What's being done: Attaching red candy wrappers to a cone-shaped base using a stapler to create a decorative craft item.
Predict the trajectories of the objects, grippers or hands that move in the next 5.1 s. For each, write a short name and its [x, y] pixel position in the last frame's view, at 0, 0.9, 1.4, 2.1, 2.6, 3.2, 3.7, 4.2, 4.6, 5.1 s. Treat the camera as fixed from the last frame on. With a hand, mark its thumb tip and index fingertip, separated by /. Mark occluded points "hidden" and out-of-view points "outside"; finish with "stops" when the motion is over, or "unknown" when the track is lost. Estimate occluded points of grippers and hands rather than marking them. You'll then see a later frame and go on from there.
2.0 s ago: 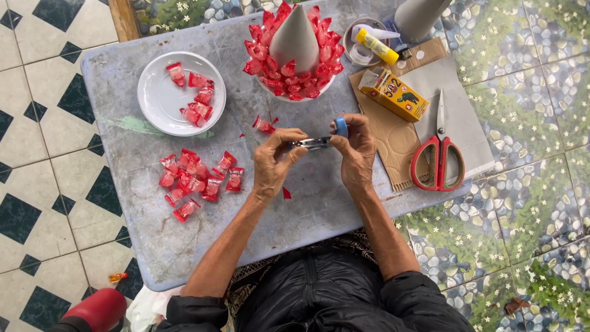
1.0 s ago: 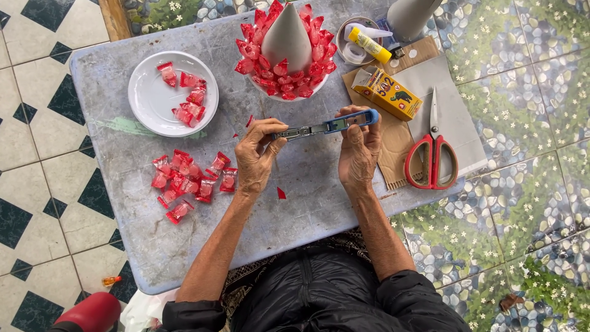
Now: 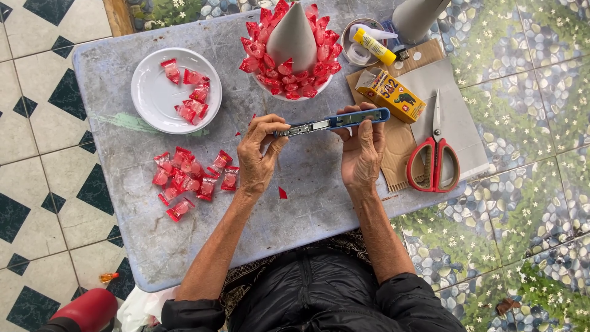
blue stapler: [330, 123] [324, 129] [315, 143] [306, 133] [308, 135] [308, 136] [314, 146] [320, 154] [319, 156] [320, 145]
left hand: [286, 134]/[288, 126] [288, 136]/[292, 125] [302, 152]/[313, 138] [301, 147]/[306, 128] [304, 149]/[307, 133] [304, 150]/[307, 134] [307, 157]/[315, 141] [306, 160]/[319, 149] [306, 160]/[319, 148] [284, 139]/[309, 139]
right hand: [367, 122]/[365, 106] [359, 122]/[356, 107] [338, 120]/[352, 93] [316, 154]/[304, 144] [323, 156]/[304, 155] [323, 152]/[307, 145] [335, 147]/[346, 126] [336, 149]/[334, 124] [339, 147]/[334, 129] [342, 143]/[341, 128]

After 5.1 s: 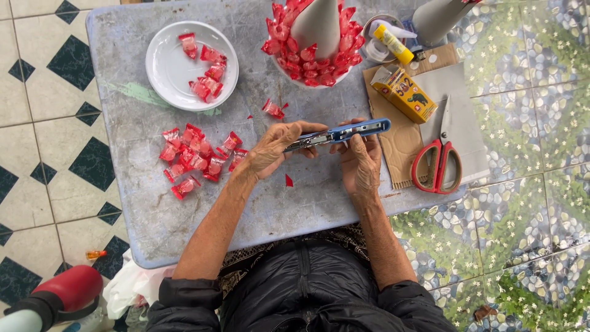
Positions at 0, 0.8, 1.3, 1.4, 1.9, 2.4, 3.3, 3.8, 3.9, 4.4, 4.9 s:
blue stapler: [333, 136] [337, 125] [333, 125] [331, 127] [303, 128] [304, 131] [304, 133] [318, 144] [329, 145] [335, 148] [330, 139]
left hand: [301, 124]/[323, 128] [301, 133]/[305, 106] [300, 129]/[298, 109] [299, 129]/[295, 108] [269, 117]/[270, 94] [273, 119]/[275, 94] [274, 113]/[278, 86] [304, 128]/[306, 110] [307, 134]/[309, 119] [316, 163]/[325, 148] [312, 151]/[331, 149]
right hand: [354, 136]/[354, 121] [362, 132]/[362, 119] [356, 134]/[356, 122] [358, 134]/[358, 120] [320, 152]/[332, 131] [321, 147]/[330, 135] [317, 151]/[329, 134] [328, 143]/[345, 122] [341, 139]/[355, 113] [351, 148]/[355, 120] [362, 118]/[357, 91]

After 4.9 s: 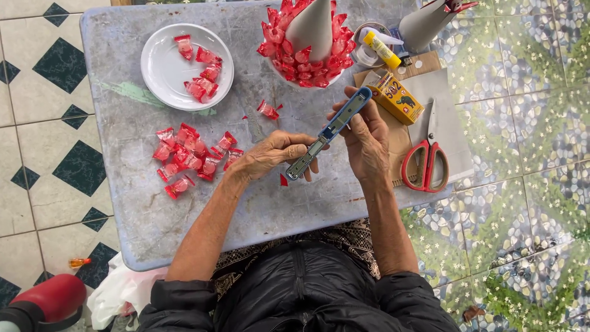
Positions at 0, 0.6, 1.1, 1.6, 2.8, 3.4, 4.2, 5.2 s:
blue stapler: [325, 136] [323, 131] [330, 138] [339, 135] stops
left hand: [308, 148]/[326, 146] [312, 147]/[323, 142] [315, 148]/[329, 140] [310, 143]/[328, 132] [311, 148]/[325, 131] stops
right hand: [356, 115]/[350, 90] [332, 143]/[328, 137] [333, 135]/[355, 117] [346, 131]/[366, 118] [346, 131]/[362, 121] [350, 133]/[359, 123] stops

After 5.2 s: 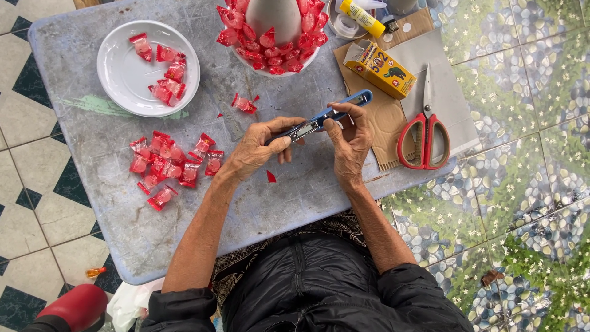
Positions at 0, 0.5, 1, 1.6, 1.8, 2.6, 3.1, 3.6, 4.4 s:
left hand: [290, 141]/[304, 121] [301, 157]/[313, 131] [301, 155]/[313, 132] [295, 134]/[306, 114] [295, 135]/[308, 117] [296, 133]/[308, 119] [297, 134]/[309, 118] [297, 135]/[309, 120] [305, 144]/[312, 120]
right hand: [327, 118]/[336, 107] [327, 121]/[343, 95] [330, 124]/[339, 97] [337, 118]/[355, 89] [344, 113]/[374, 89] [318, 133]/[318, 125] [314, 131]/[317, 126] [315, 129]/[319, 129] [331, 133]/[337, 118]

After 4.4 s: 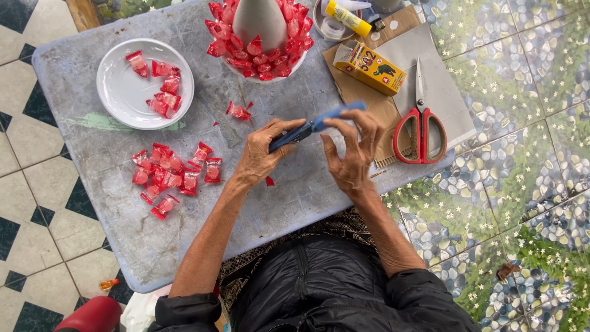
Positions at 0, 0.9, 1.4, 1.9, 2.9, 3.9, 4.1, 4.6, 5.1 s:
left hand: [299, 145]/[303, 121] [275, 125]/[289, 125] [271, 123]/[296, 127] [273, 137]/[299, 122] [280, 140]/[290, 126] [279, 136]/[288, 124] [281, 138]/[289, 126] [282, 137]/[290, 126] [278, 137]/[284, 125]
right hand: [323, 132]/[328, 118] [314, 133]/[310, 124] [314, 137]/[311, 120] [322, 133]/[318, 118] [315, 135]/[311, 120] [313, 150]/[309, 147] [308, 157]/[305, 153] [303, 146]/[302, 143] [302, 160]/[300, 157]

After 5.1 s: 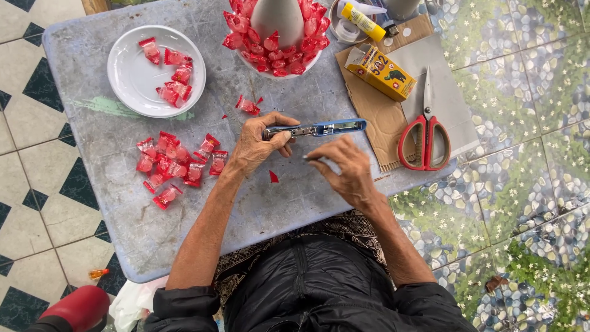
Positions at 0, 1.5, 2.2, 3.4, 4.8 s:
blue stapler: [314, 129] [294, 132] [287, 158] [290, 138] [290, 135]
left hand: [287, 135]/[294, 124] [285, 123]/[293, 110] [293, 132]/[292, 118] [289, 122]/[299, 111] [293, 127]/[298, 111]
right hand: [309, 160]/[308, 157] [293, 144]/[300, 117] [302, 111]/[297, 100] [315, 101]/[320, 96] [310, 117]/[304, 114]

